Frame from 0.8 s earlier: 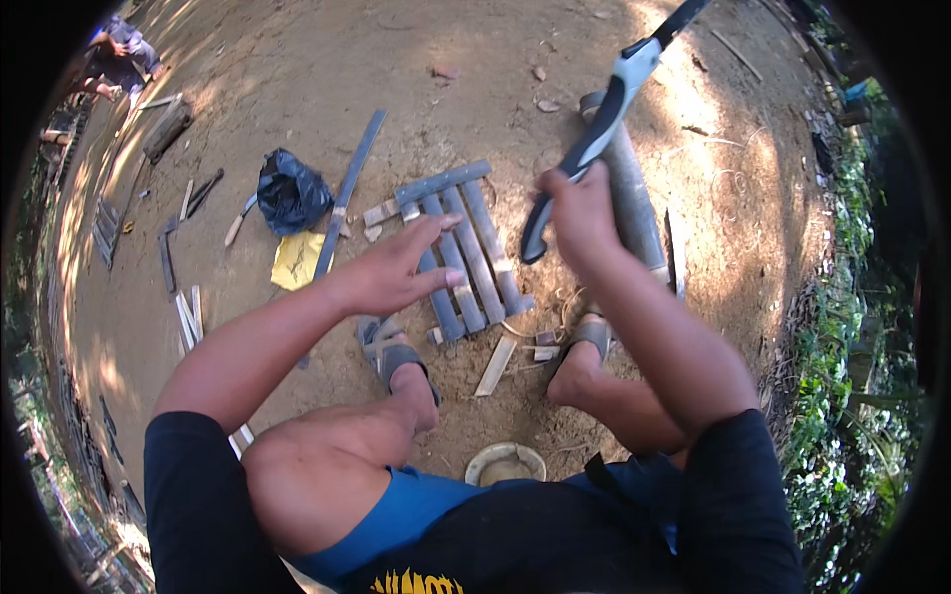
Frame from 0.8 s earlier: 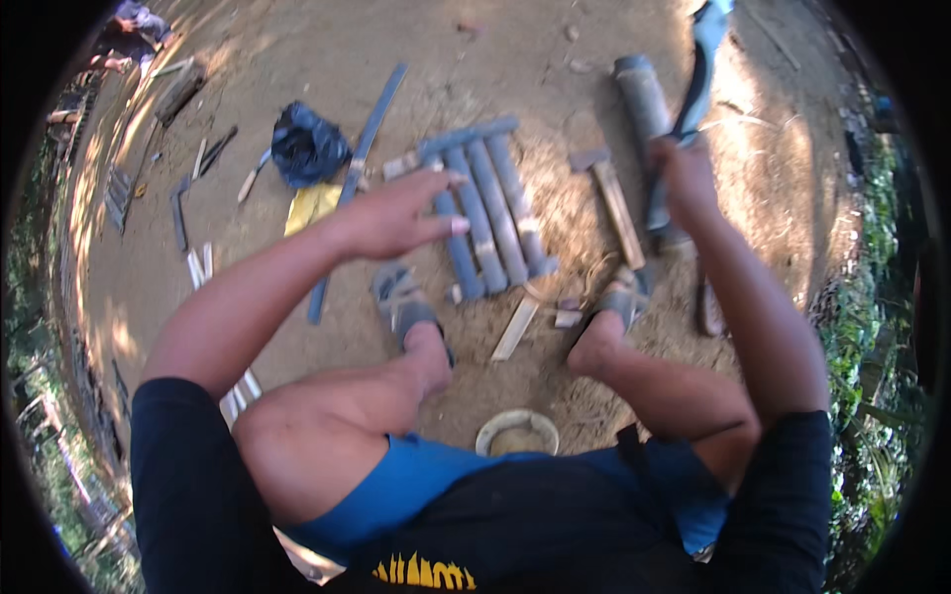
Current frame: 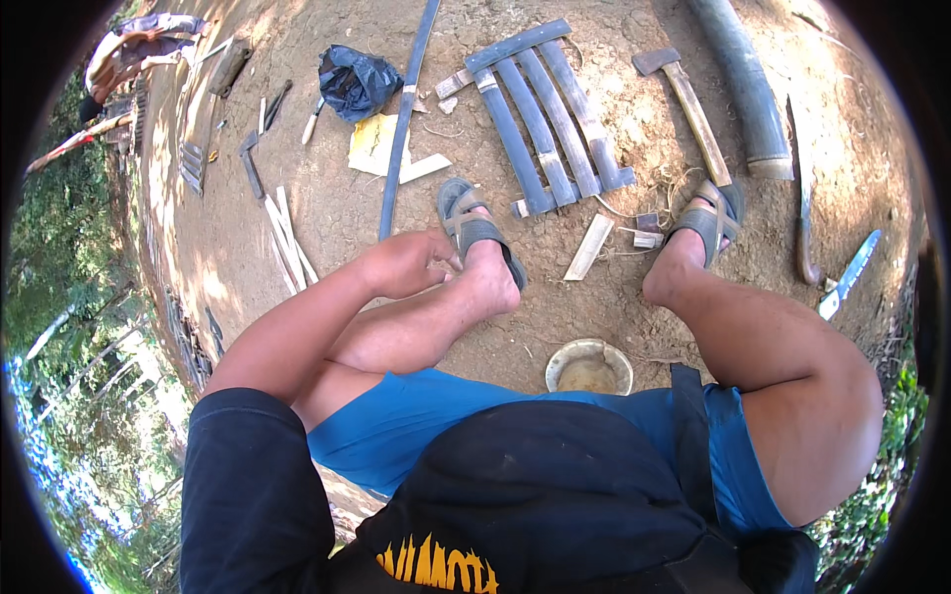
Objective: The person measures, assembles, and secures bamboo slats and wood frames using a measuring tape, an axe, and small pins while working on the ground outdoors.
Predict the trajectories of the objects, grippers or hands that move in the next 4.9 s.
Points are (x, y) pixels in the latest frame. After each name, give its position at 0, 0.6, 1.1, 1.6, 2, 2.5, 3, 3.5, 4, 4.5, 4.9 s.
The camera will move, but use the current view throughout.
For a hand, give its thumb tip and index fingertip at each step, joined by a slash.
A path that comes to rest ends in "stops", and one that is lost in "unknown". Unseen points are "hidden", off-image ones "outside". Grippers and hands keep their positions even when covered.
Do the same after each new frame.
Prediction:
slatted bamboo frame: (545, 122) (545, 122) (545, 122) (549, 115) (524, 104) (471, 84) (516, 97) (511, 95) (530, 98) (551, 94) (546, 96)
thick bamboo tube: (741, 74) (741, 74) (741, 74) (738, 57) (724, 47) (548, 69) (534, 83) stops
left hand: (445, 281)/(453, 270) (475, 354)/(473, 341) (506, 162)/(477, 161) (527, 139)/(523, 160) (493, 136)/(514, 150) (433, 129)/(455, 141) (480, 122)/(500, 137) (468, 103)/(481, 127) (486, 108)/(497, 133) (531, 127)/(541, 142) (527, 134)/(535, 152)
right hand: (797, 417)/(808, 419) (761, 426)/(778, 425) (809, 294)/(829, 265) (750, 129)/(780, 98) (736, 116)/(764, 91) (583, 158)/(608, 105) (630, 181)/(640, 129) (595, 136)/(613, 116) (609, 120)/(618, 113) (596, 138)/(607, 116) (589, 142)/(599, 117)

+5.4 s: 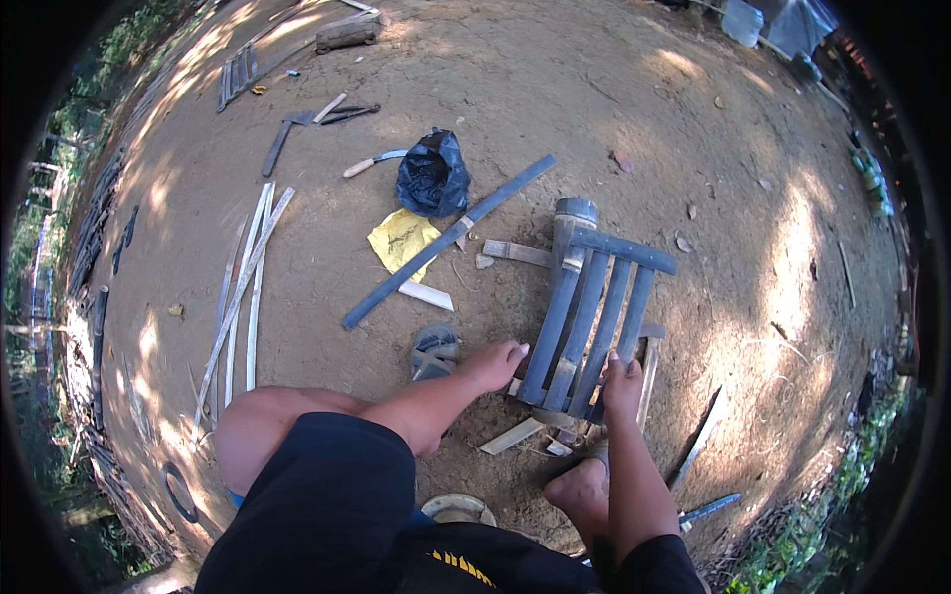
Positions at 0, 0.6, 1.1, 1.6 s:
slatted bamboo frame: (593, 325) (610, 356) (581, 342) (557, 326)
left hand: (529, 351)/(517, 351) (402, 255)/(386, 238) (514, 317)/(508, 309) (465, 305)/(475, 313)
right hand: (614, 353)/(612, 362) (629, 379)/(619, 384) (601, 364)/(591, 371) (568, 353)/(556, 355)

